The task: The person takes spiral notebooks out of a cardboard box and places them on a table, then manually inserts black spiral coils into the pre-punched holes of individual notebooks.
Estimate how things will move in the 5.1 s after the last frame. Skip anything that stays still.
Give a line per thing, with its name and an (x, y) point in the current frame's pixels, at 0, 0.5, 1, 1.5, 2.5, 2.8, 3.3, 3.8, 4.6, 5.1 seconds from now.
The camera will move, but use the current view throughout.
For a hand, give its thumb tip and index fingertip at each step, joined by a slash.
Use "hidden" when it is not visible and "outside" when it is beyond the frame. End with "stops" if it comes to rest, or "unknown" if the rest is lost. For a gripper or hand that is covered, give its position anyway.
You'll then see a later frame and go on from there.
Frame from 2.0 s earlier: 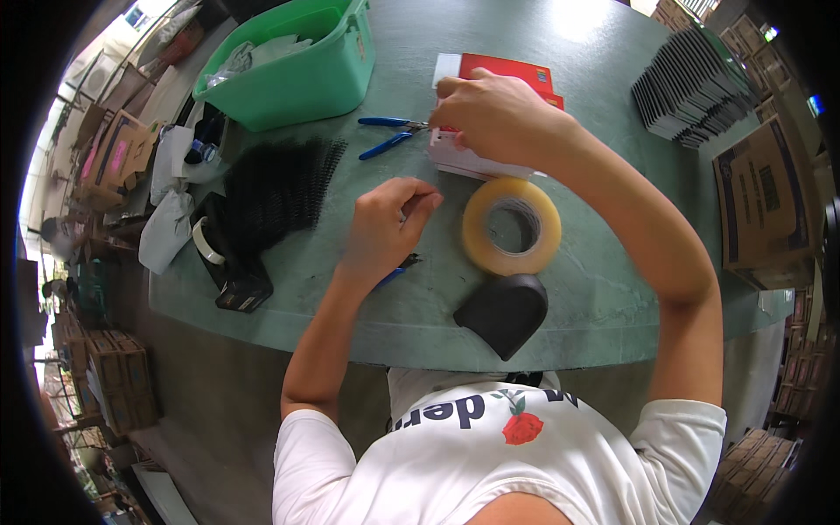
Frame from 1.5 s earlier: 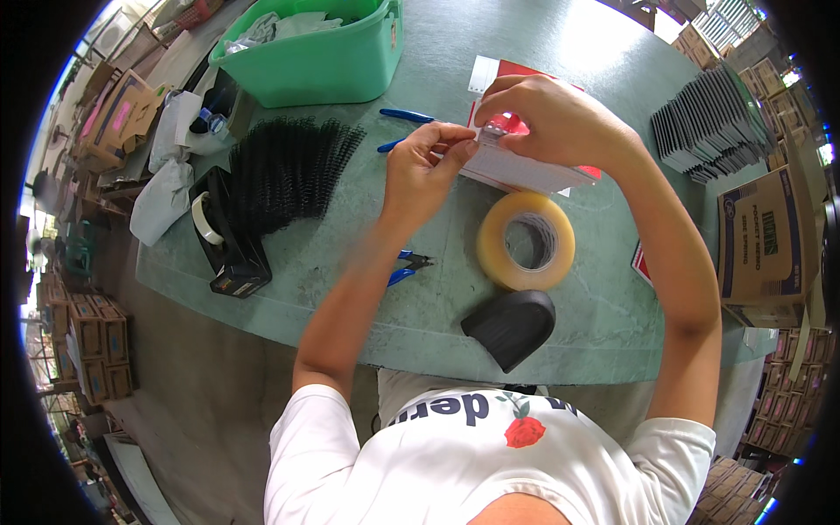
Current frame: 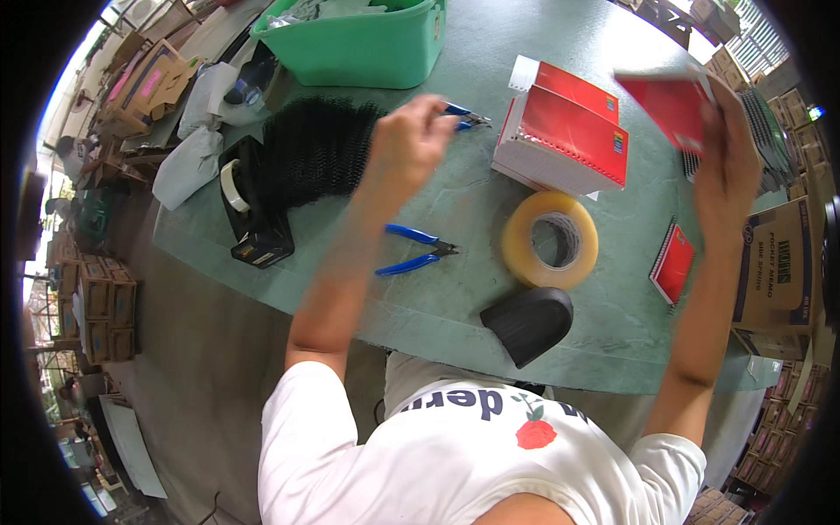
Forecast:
red pocket notebook: (669, 108) (548, 216) (576, 235) (571, 236) (562, 230) (567, 231) (565, 229) (568, 220) (546, 222) (537, 232)
black spiral coil: hidden hidden hidden (506, 219) (483, 197) (467, 192) (467, 191) (511, 169) (496, 185) (491, 207)
black rounded rubber pad: (529, 324) (529, 324) (529, 324) (529, 324) (529, 324) (529, 324) (521, 326) (523, 278) (516, 321) (505, 316)
left hand: (448, 130)/(442, 118) (353, 139)/(341, 142) (500, 252)/(509, 215) (513, 207)/(497, 224) (504, 209)/(497, 184) (527, 251)/(524, 231) (509, 321)/(528, 284) (494, 241)/(513, 214) (522, 295)/(523, 270) (499, 213)/(503, 195)
right hand: (693, 110)/(683, 77) (562, 221)/(552, 196) (546, 216)/(537, 198) (538, 229)/(527, 207) (539, 220)/(536, 198) (533, 213)/(539, 197) (538, 211)/(541, 201) (584, 245)/(584, 228) (564, 224)/(562, 204) (539, 231)/(543, 211)

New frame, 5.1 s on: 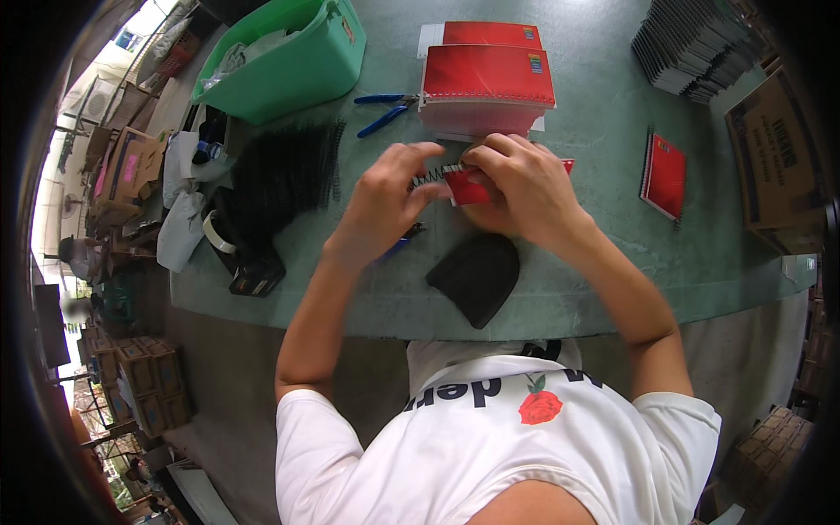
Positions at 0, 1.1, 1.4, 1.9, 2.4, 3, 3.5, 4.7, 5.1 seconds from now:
red pocket notebook: (483, 185) (484, 186) (499, 181) (509, 177) (520, 175) (538, 172) (545, 184) (702, 155) (667, 170)
black spiral coil: (427, 177) (396, 182) (428, 174) (478, 164) (498, 165) (443, 149) (432, 168) (691, 144) (642, 162)
black rounded rubber pad: (476, 278) (483, 283) (445, 180) (434, 164) (448, 166) (514, 217) (514, 280) stops
left hand: (437, 180)/(434, 162) (481, 275)/(478, 242) (437, 192)/(440, 148) (444, 170)/(453, 142) (471, 177)/(475, 155) (506, 177)/(514, 159) (521, 201)/(537, 175) (534, 190)/(542, 165) (517, 200)/(523, 184)
right hand: (486, 184)/(481, 163) (481, 172)/(485, 160) (508, 170)/(504, 159) (519, 183)/(511, 162) (516, 188)/(507, 164) (526, 194)/(506, 170) (528, 188)/(514, 165) (683, 188)/(688, 161) (642, 203)/(651, 182)

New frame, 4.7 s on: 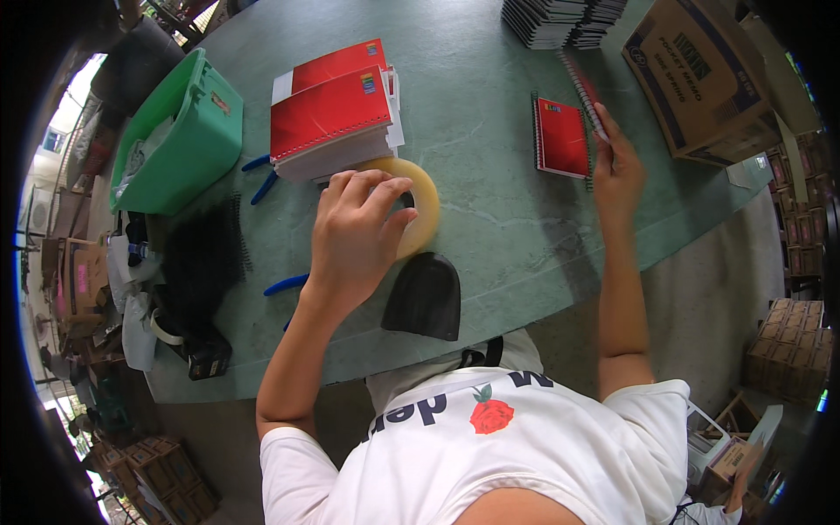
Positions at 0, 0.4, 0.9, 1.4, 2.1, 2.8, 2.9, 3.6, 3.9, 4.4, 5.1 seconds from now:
red pocket notebook: (587, 102) (561, 131) (555, 136) stops
red pocket notebook: (329, 113) (329, 113) (329, 113) (326, 125) (318, 113) (351, 203) (350, 206) (379, 197) (377, 200) (378, 203) (381, 206)
black spiral coil: (579, 94) (537, 130) hidden hidden hidden (536, 131) stops
black spiral coil: hidden hidden hidden (215, 266) (200, 275) (258, 263) (261, 263) (310, 254) (308, 245) (317, 288) (292, 226)
left hand: (405, 210)/(403, 184) (395, 225)/(395, 208) (249, 255)/(240, 261) (211, 264)/(213, 273) (170, 267)/(184, 235) (326, 259)/(299, 223) (333, 258)/(303, 221) (328, 239)/(317, 219) (321, 218)/(322, 228) (295, 206)/(306, 224) (309, 223)/(288, 208)
right hand: (584, 143)/(580, 113) (549, 173)/(552, 147) (454, 86)/(438, 70) (308, 148)/(283, 146) (306, 132)/(278, 128) (355, 202)/(333, 188) (353, 203)/(330, 189) (352, 205)/(330, 197) (345, 207)/(324, 204) (347, 214)/(321, 209) (344, 214)/(331, 194)

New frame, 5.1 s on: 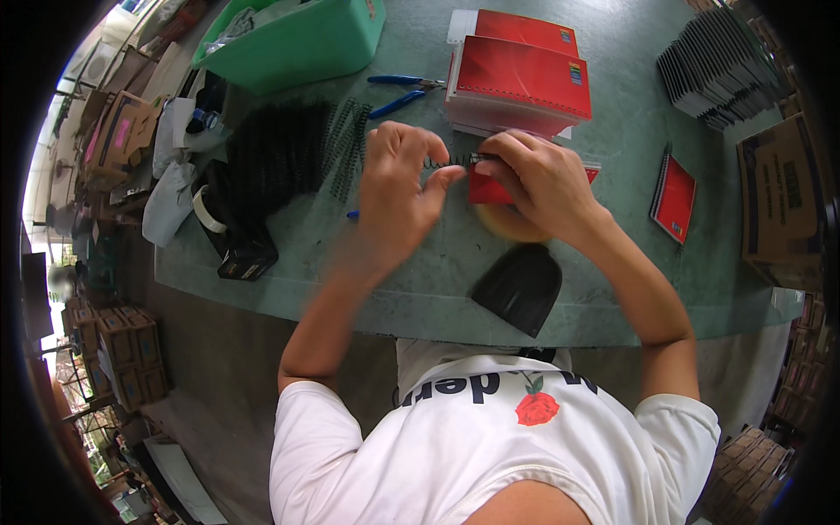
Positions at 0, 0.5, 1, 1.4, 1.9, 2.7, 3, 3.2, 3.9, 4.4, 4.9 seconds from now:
red pocket notebook: (525, 184) (526, 177) (538, 183) (543, 179) (572, 183) (543, 192) (549, 196) (546, 192) (542, 199) (547, 209) (549, 201)
black spiral coil: (440, 161) (449, 150) (479, 141) (530, 162) (430, 161) (448, 163) (446, 163) (444, 161) (531, 195) (545, 193) (556, 197)
black rounded rubber pad: (520, 287) (490, 218) (493, 209) (501, 148) (543, 239) (524, 294) stops
left hand: (461, 168)/(443, 142) (454, 188)/(478, 156) (489, 217)/(511, 197) (502, 145)/(521, 109) (544, 211)/(542, 182) (536, 189)/(543, 169) (543, 192)/(542, 173) (528, 193)/(534, 172) (537, 204)/(538, 174) (556, 204)/(545, 181) (574, 213)/(568, 182)
right hand: (492, 175)/(491, 150) (551, 175)/(539, 159) (554, 191)/(547, 164) (559, 189)/(549, 164) (559, 196)/(550, 168) (553, 198)/(549, 172) (554, 202)/(549, 175) (556, 198)/(551, 178) (553, 204)/(555, 184) (569, 208)/(564, 192) (568, 213)/(566, 197)

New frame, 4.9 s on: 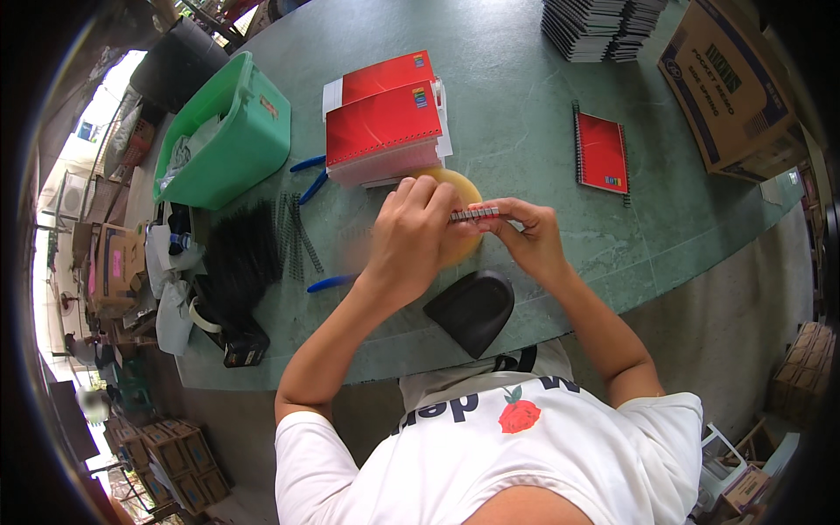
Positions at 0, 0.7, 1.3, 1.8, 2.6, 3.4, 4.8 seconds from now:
red pocket notebook: (459, 220) (479, 215) (402, 228) (521, 196) (602, 149) stops
red pocket notebook: (382, 122) (382, 122) (382, 122) (382, 122) (382, 122) (373, 134) (355, 85)
black spiral coil: (459, 215) (387, 234) (402, 216) (521, 205) (587, 148) hidden hidden
black spiral coil: hidden hidden hidden hidden (292, 225) (185, 294) (349, 200)
left hand: (474, 225)/(457, 198) (493, 223)/(482, 203) (486, 230)/(488, 213) (482, 219)/(475, 204) (318, 241)/(303, 255) (195, 279)/(193, 269) (350, 213)/(342, 185)
right hand: (484, 222)/(477, 209) (492, 222)/(489, 206) (493, 223)/(491, 214) (548, 191)/(567, 172) (627, 166)/(628, 139) (368, 156)/(337, 154) (370, 77)/(345, 65)

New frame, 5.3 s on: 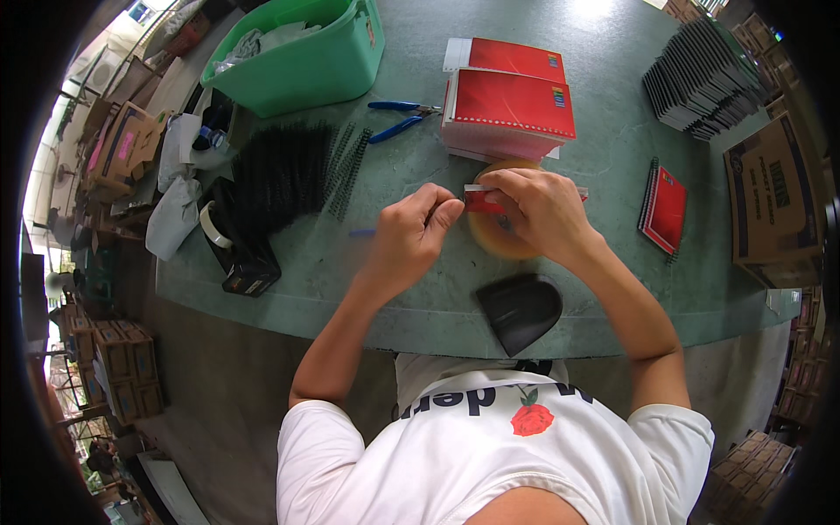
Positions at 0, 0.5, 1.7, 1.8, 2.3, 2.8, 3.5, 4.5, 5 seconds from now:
red pocket notebook: (505, 201) (559, 199) (526, 196) (530, 192) (562, 195) (535, 200) (510, 193) (677, 207) (676, 200)
black spiral coil: (433, 213) (451, 197) (509, 184) (476, 173) (469, 148) (518, 190) (506, 179) (661, 197) (648, 203)
black rounded rubber pad: (520, 311) (520, 311) (472, 179) (494, 260) (529, 226) (543, 287) (529, 298) stops
left hand: (458, 201)/(451, 207) (454, 198)/(438, 187) (477, 188)/(498, 159) (495, 237)/(517, 221) (535, 199)/(558, 180) (552, 264)/(563, 246) (584, 218)/(592, 202) (616, 235)/(636, 208) (340, 191)/(323, 196)
right hand: (495, 198)/(485, 182) (482, 203)/(485, 191) (546, 205)/(534, 182) (551, 209)/(543, 184) (556, 209)/(546, 182) (557, 213)/(546, 185) (562, 213)/(551, 205) (646, 225)/(662, 203) (651, 179)/(656, 159)

